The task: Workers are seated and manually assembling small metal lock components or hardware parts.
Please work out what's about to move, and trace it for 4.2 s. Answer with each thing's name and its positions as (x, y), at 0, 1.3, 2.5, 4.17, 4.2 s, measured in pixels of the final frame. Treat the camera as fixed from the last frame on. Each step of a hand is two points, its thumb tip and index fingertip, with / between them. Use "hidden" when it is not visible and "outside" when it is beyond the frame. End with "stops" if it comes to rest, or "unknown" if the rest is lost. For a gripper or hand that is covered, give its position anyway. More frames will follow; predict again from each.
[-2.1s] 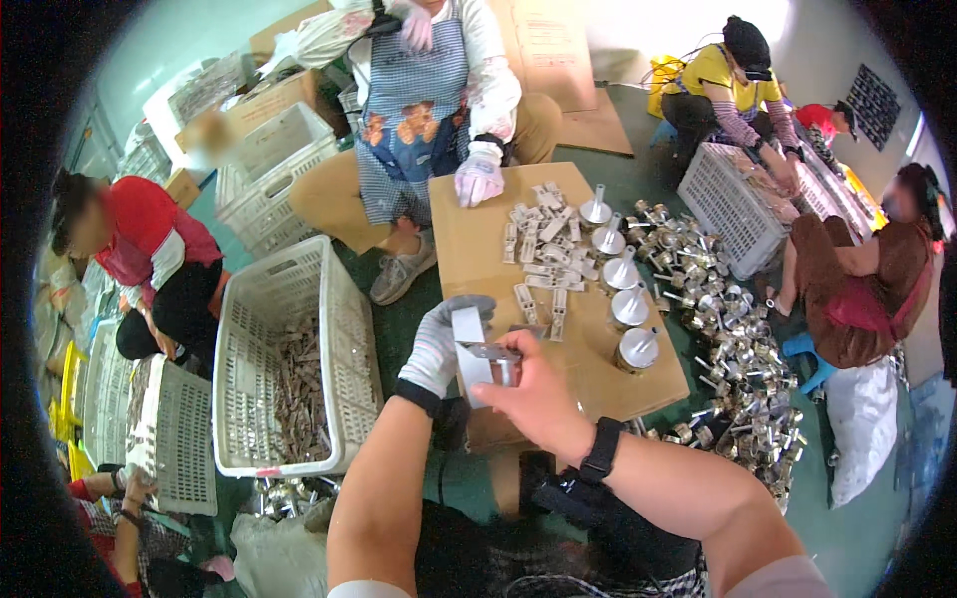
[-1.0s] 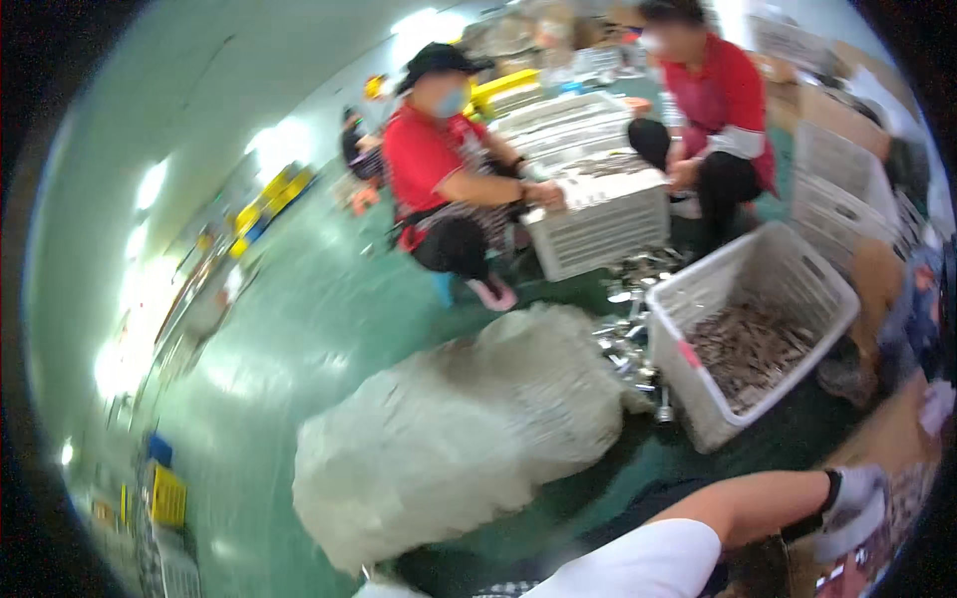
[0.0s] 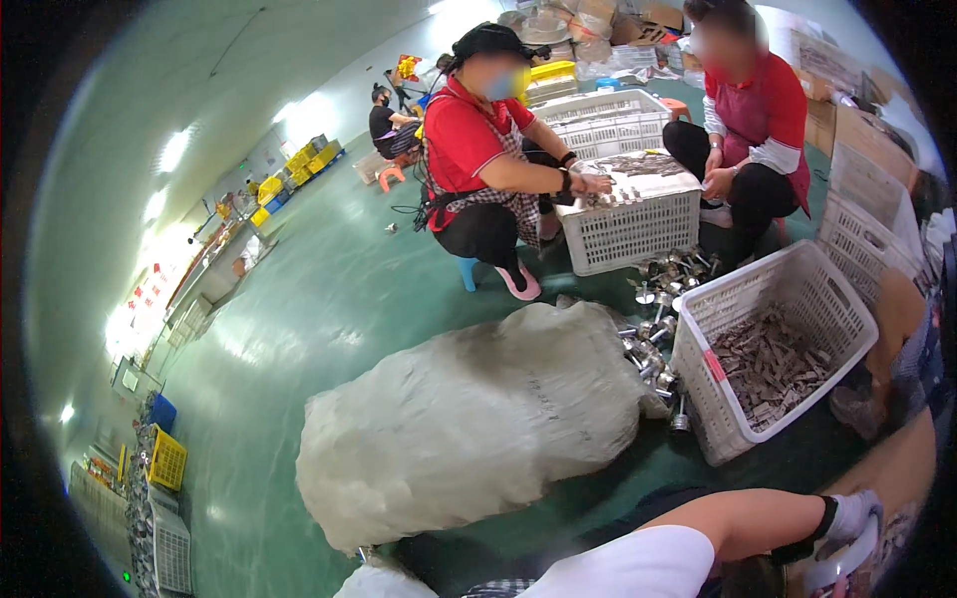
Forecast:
white tape roll: (843, 559) (829, 572) (811, 555) (828, 525) (827, 523)
serrated metal tape cutter: hidden outside (832, 590) (831, 569) (831, 570)
left hand: (877, 527)/(878, 538) (853, 560)/(862, 558) (848, 523)/(849, 537) (857, 509)/(853, 527) (856, 504)/(852, 523)
right hand: (845, 554)/(865, 535) outside/(844, 592) (810, 588)/(828, 584) (816, 566)/(834, 561) (816, 565)/(833, 562)

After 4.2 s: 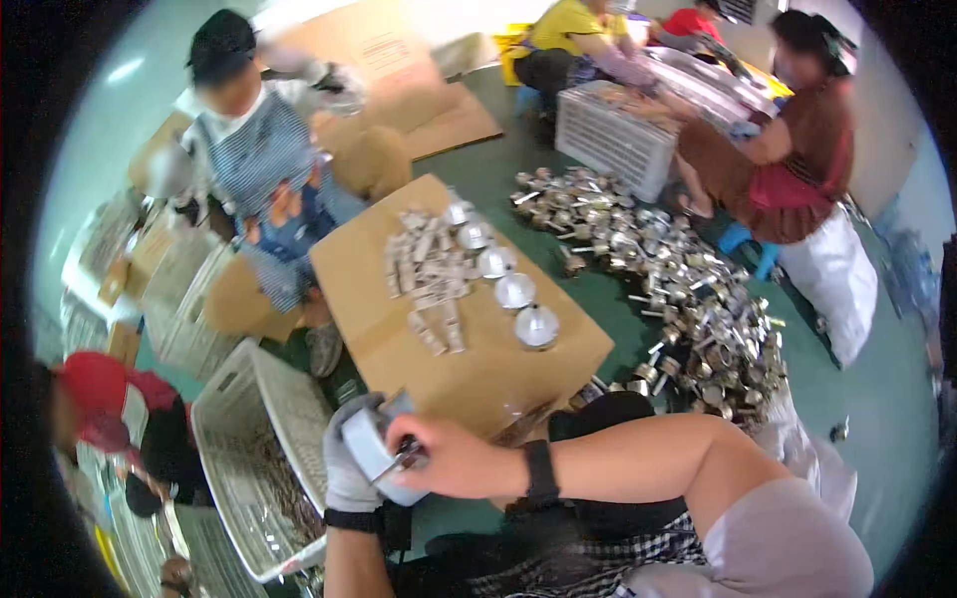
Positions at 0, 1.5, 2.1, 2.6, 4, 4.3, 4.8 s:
white tape roll: (375, 451) (362, 444) (393, 413) (359, 386) (469, 489) (477, 499) (479, 498)
serrated metal tape cutter: (407, 448) (438, 415) (462, 368) (389, 391) (502, 498) (505, 514) (508, 504)
left hand: (351, 419)/(376, 405) (339, 421)/(350, 400) (377, 384)/(365, 362) (369, 365)/(364, 344) (470, 475)/(461, 455) (469, 473)/(472, 460) (456, 470)/(467, 461)
right hand: (400, 483)/(397, 452) (457, 418)/(451, 398) (473, 403)/(471, 384) (384, 445)/(398, 411) (490, 537)/(513, 514) (498, 554)/(513, 531) (507, 536)/(519, 515)

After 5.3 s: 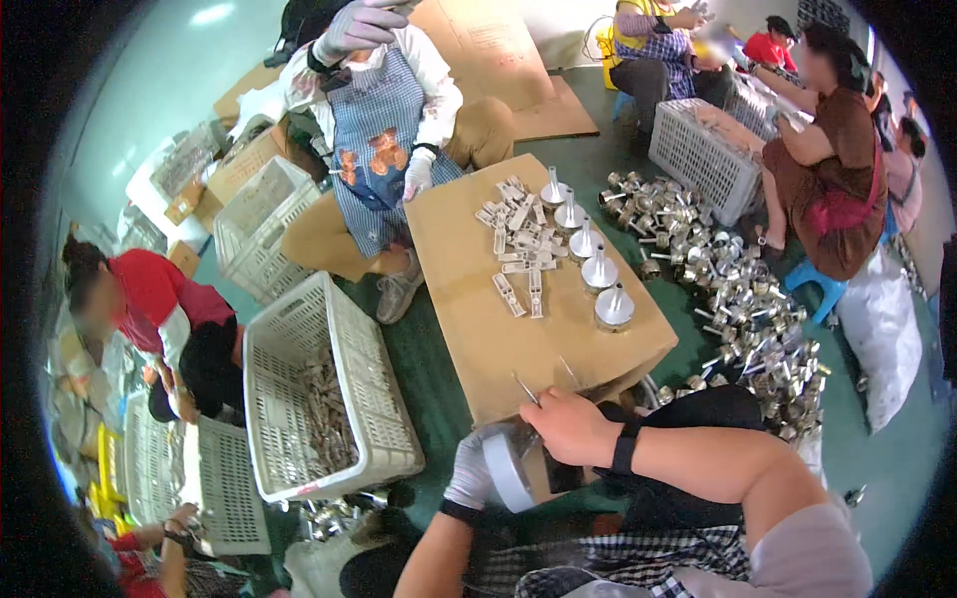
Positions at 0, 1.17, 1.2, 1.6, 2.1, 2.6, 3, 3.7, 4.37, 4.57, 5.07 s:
serrated metal tape cutter: (534, 407) (541, 433) stops

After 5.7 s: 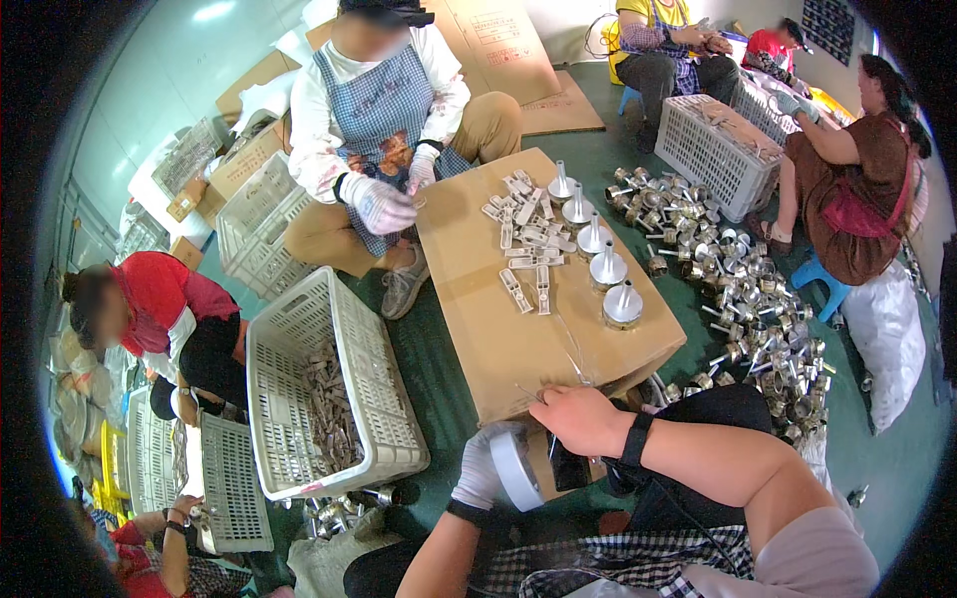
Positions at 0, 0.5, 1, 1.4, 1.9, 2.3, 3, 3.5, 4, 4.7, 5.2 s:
white tape roll: (516, 469) (516, 470) (516, 469) (517, 471) (521, 473) (515, 480) (530, 468) stops
serrated metal tape cutter: (552, 432) (553, 432) (553, 432) (553, 434) (556, 433) (553, 436) (557, 406) stops
left hand: (502, 436)/(517, 432) (501, 435)/(515, 433) (501, 436)/(515, 435) (504, 437)/(517, 432) (508, 432)/(518, 428) (508, 442)/(520, 439) (534, 445)/(539, 429) (529, 427)/(540, 425) stops
right hand: (558, 425)/(551, 416) (561, 426)/(552, 417) (561, 426)/(552, 416) (555, 425)/(551, 416) (558, 425)/(552, 417) (558, 427)/(549, 419) (575, 422)/(563, 412) stops

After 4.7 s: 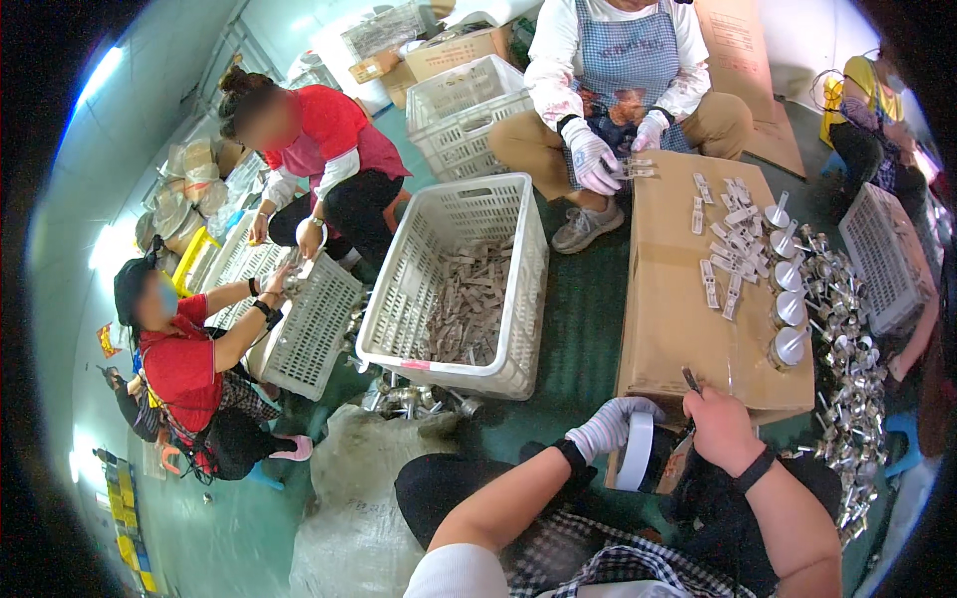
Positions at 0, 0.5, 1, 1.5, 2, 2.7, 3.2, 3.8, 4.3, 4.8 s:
white tape roll: (637, 450) (635, 450) (634, 451) (636, 451) (641, 451) (641, 449) (623, 442) stops
serrated metal tape cutter: (692, 405) (691, 403) (690, 404) (685, 418) (710, 405) (678, 429) (644, 441) (637, 446) (635, 454) (634, 456)
left hand: (652, 414)/(661, 418) (651, 413)/(659, 418) (651, 415)/(661, 415) (652, 413)/(660, 417) (658, 422)/(667, 418) (656, 411)/(665, 414) (633, 410)/(648, 415) (627, 413)/(639, 414) stops
right hand: (705, 426)/(700, 417) (703, 423)/(699, 415) (703, 423)/(698, 415) (698, 437)/(690, 422) (718, 422)/(708, 405) (669, 456)/(671, 429) (651, 473)/(643, 444) (643, 475)/(631, 446) stops

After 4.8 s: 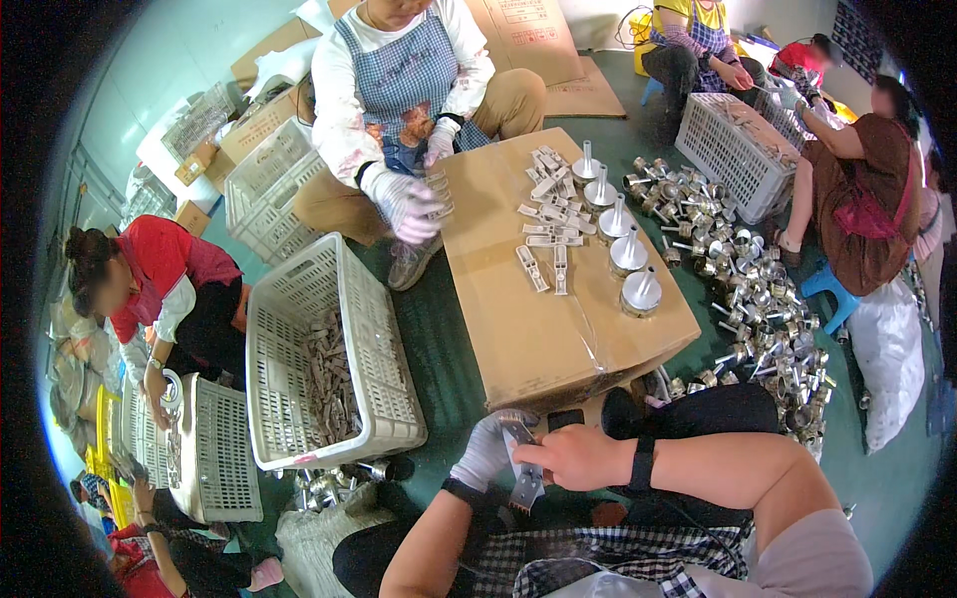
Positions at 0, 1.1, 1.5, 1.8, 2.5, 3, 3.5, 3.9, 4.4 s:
white tape roll: (516, 451) (518, 451) (506, 453) (502, 448) (499, 433) (480, 434) (494, 434) (510, 451) (507, 447)
left hand: (511, 425)/(521, 419) (520, 438)/(522, 424) (490, 418)/(501, 421) (485, 415)/(498, 423) (488, 421)/(505, 428) (466, 418)/(488, 426) (479, 421)/(497, 427) (495, 428)/(505, 426) (502, 429)/(510, 425)

